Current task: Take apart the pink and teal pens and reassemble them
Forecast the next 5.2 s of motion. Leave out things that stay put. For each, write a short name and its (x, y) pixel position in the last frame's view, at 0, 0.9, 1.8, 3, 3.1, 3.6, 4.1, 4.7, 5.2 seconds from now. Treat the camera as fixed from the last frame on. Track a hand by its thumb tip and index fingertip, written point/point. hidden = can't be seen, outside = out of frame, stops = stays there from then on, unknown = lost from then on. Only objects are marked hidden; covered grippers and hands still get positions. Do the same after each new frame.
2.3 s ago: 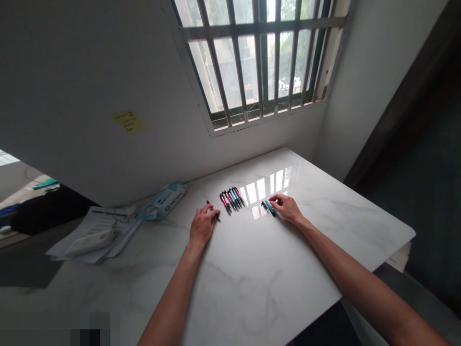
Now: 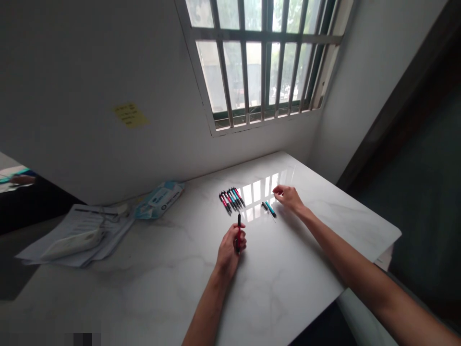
pink pen barrel: (238, 240) (241, 230) (245, 235) (246, 236) (246, 236) (246, 234) stops
black pen grip section: (239, 221) hidden (247, 220) (245, 222) (246, 223) (245, 220) (277, 188) (280, 197) (279, 196)
left hand: (241, 227)/(244, 228) (248, 229)/(247, 234) stops
right hand: (276, 194)/(273, 193) (240, 222)/(257, 228) (246, 227)/(240, 213) (246, 230)/(239, 215) (245, 232)/(239, 215) (247, 219)/(240, 204) (276, 183)/(275, 179) (280, 198)/(277, 196) (278, 198)/(276, 196)

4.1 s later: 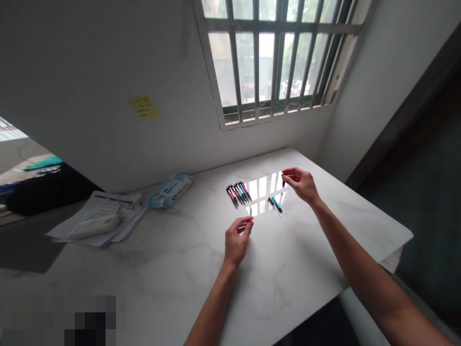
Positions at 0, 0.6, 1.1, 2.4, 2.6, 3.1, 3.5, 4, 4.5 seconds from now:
pink pen barrel: (246, 223) (248, 224) (248, 225) (233, 224) (230, 223) (232, 223) (237, 224) (265, 198) (279, 189)
black pen grip section: (284, 183) (285, 192) stops
thin pen ink refill: (251, 211) (253, 214) (253, 214) (251, 224) (248, 225) (297, 200) (296, 200) hidden hidden
left hand: (253, 222)/(254, 220) (254, 222)/(255, 221) (255, 222)/(255, 221) (245, 219)/(245, 217) (242, 217)/(241, 218) (244, 218)/(242, 218) (250, 220)/(249, 221) (273, 199)/(273, 200) (282, 191)/(280, 190)
right hand: (283, 178)/(282, 173) (285, 194)/(282, 191) (283, 194)/(281, 191) (247, 224)/(245, 224) (251, 228)/(248, 226) (294, 192)/(293, 193) (295, 192)/(291, 193) (291, 194)/(286, 195) (291, 193)/(287, 193)

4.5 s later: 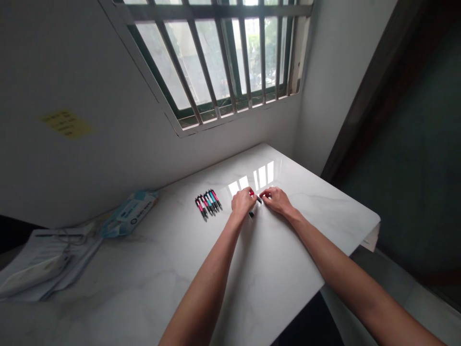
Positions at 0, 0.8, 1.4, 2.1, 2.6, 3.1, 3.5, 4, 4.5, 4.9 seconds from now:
pink pen barrel: (251, 194) (253, 197) hidden hidden hidden hidden (238, 192) (243, 201) (250, 197) (256, 195)
left hand: (254, 196)/(253, 195) (254, 198)/(253, 198) (237, 190)/(245, 186) (252, 190)/(253, 188) (248, 192)/(250, 191) (250, 194)/(253, 190) (237, 192)/(238, 190) (238, 192)/(236, 192) (246, 196)/(245, 196) (255, 200)/(254, 198)
right hand: (264, 197)/(260, 197) (263, 198)/(259, 198) (260, 191)/(257, 191) (262, 190)/(260, 190) (262, 190)/(260, 191) (264, 195)/(259, 194) (262, 196)/(258, 196) (255, 194)/(253, 193) (255, 196)/(253, 190) (259, 187)/(257, 187)

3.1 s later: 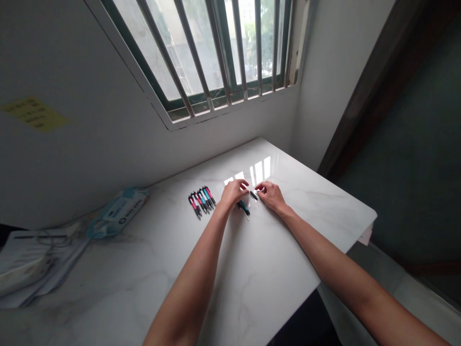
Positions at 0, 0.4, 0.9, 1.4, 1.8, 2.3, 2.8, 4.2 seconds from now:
pink pen barrel: hidden (233, 189) (238, 199) (245, 194) (251, 192) (258, 189) (259, 190) (262, 191)
left hand: (246, 191)/(249, 187) (231, 190)/(233, 187) (232, 189)/(231, 189) (241, 194)/(240, 193) (250, 197)/(249, 196) (244, 196)/(246, 194) (242, 194)/(242, 196) (256, 199)/(258, 196)
right hand: (260, 192)/(255, 191) (258, 193)/(254, 193) (251, 191)/(249, 190) (251, 194)/(249, 187) (255, 184)/(253, 184) (262, 192)/(261, 191) stops

